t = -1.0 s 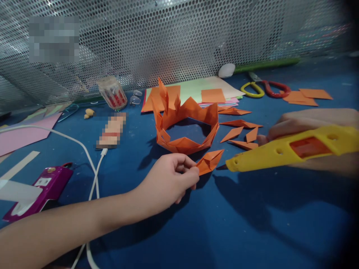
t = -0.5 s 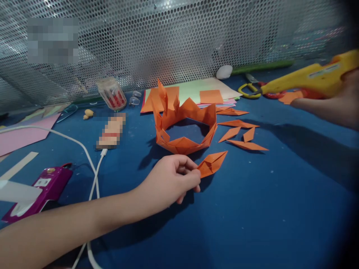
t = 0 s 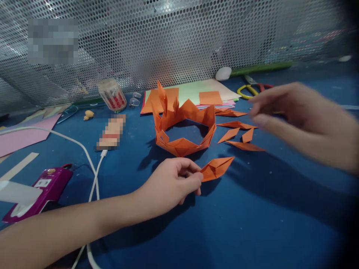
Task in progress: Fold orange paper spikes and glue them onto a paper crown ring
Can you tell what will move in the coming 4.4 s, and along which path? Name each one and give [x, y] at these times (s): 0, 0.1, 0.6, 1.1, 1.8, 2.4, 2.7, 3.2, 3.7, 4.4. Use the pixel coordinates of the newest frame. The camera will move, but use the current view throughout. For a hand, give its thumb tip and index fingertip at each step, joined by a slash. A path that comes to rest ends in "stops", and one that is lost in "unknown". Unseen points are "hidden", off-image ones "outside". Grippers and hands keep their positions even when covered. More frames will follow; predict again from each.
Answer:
folded orange paper spike: [215, 169] [216, 167] [219, 163] [221, 171] [224, 173] [225, 180] [224, 176] [225, 173] [229, 176] [224, 174]
left hand: [205, 177]/[200, 180] [206, 174]/[201, 179] [214, 178]/[208, 182] [210, 188]/[206, 189] [220, 189]/[208, 191] [241, 198]/[204, 197] [242, 194]/[205, 196] [227, 193]/[205, 193] [241, 196]/[208, 194] [238, 194]/[204, 192]

